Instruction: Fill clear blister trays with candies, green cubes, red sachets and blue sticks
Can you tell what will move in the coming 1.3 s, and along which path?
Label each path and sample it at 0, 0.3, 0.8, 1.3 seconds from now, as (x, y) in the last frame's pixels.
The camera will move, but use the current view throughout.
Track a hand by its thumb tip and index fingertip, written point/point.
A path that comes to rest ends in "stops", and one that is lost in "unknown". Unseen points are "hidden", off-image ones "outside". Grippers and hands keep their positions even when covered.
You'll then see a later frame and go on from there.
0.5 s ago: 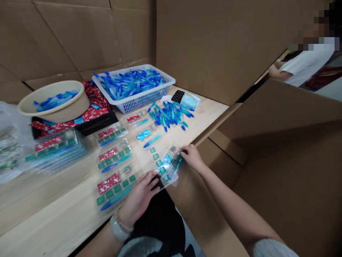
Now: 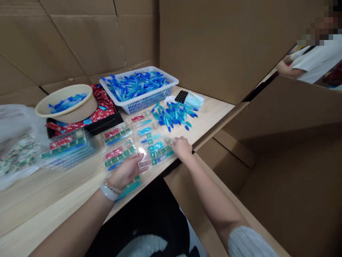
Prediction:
clear insert with green cubes: (151, 148) (154, 144) (151, 133) hidden
left hand: (146, 155)/(146, 154) (147, 147)/(149, 148) (148, 135)/(147, 128) outside
right hand: (174, 142)/(175, 140) (162, 133)/(163, 129) (160, 129)/(162, 129) unknown

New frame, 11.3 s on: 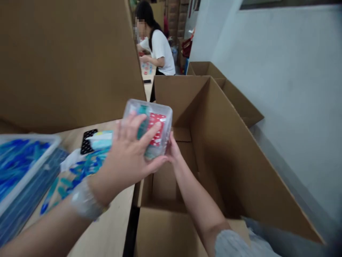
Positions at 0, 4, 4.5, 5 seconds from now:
stack of filled blister trays: (148, 128) (193, 159) hidden hidden
large open cardboard box: (200, 161) (220, 175) hidden hidden
left hand: (160, 159)/(156, 129) (173, 227)/(172, 221) unknown
right hand: (171, 132)/(157, 131) (207, 241)/(209, 232) unknown

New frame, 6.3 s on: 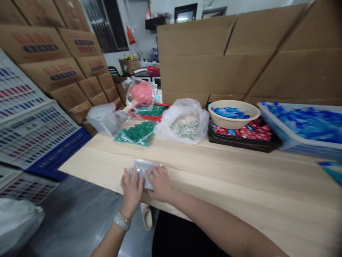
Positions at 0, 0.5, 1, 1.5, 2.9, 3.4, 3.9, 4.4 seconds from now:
shallow stack of clear inserts: (145, 173) (90, 157) (95, 156) (95, 156) (95, 156) (95, 156) (95, 156) hidden
stack of empty clear blister trays: (110, 123) (110, 123) (105, 125) (105, 125) (172, 153) (219, 176) (216, 176) (213, 177)
left hand: (141, 177)/(135, 167) (83, 152)/(78, 149) (93, 114)/(95, 117) (95, 119)/(95, 118) (153, 155)/(152, 150) (214, 170)/(206, 160) (215, 178)/(214, 174) (224, 159)/(225, 147)
right hand: (146, 192)/(145, 170) (110, 122)/(112, 111) (96, 110)/(102, 109) (100, 113)/(101, 116) (175, 150)/(173, 152) (241, 176)/(239, 175) (237, 178)/(238, 169) (257, 183)/(253, 174)

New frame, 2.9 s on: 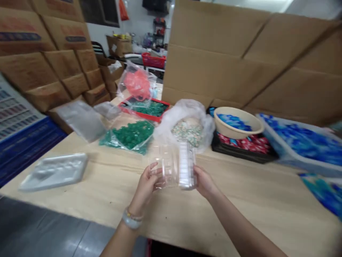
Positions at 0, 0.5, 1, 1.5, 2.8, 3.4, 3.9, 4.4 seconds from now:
stack of empty clear blister trays: (179, 166) (230, 194) (223, 192) (225, 196) (249, 208) (256, 202) (263, 203) (265, 203)
left hand: (162, 173)/(158, 164) (242, 198)/(225, 181) (232, 200)/(227, 194) (249, 183)/(246, 167) (290, 216)/(274, 208) (302, 204)/(266, 173) (323, 213)/(297, 192) unknown
right hand: (189, 166)/(185, 167) (260, 199)/(254, 196) (254, 200)/(250, 187) (284, 212)/(271, 197) (290, 209)/(274, 199) (315, 218)/(297, 207) (315, 203)/(304, 203) (334, 219)/(318, 216)

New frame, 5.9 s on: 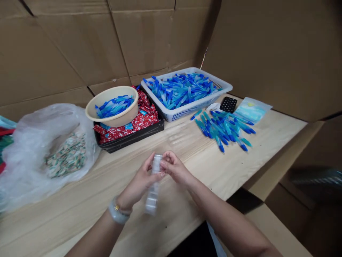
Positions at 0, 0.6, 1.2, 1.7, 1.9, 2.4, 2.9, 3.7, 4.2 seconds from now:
stack of empty clear blister trays: (154, 184) (155, 187) (153, 196) (148, 203) (135, 209) (138, 218) (140, 218) (143, 226) (122, 225)
single clear blister tray: hidden (166, 193) (194, 157) stops
single clear blister tray: hidden hidden hidden (158, 207) (207, 194) (213, 181) (213, 177) stops
left hand: (164, 171)/(155, 152) (160, 171)/(153, 154) (163, 180)/(154, 161) (156, 183)/(151, 163) (147, 190)/(142, 168) (153, 198)/(148, 174) (153, 201)/(149, 173) (156, 211)/(152, 175) (132, 196)/(131, 173)
right hand: (165, 158)/(165, 155) (177, 171)/(181, 172) (168, 172)/(169, 170) (169, 181)/(173, 185) (231, 202)/(232, 204) (202, 188)/(209, 175) (148, 190)/(151, 189) (149, 203)/(153, 198) (161, 196)/(165, 195)

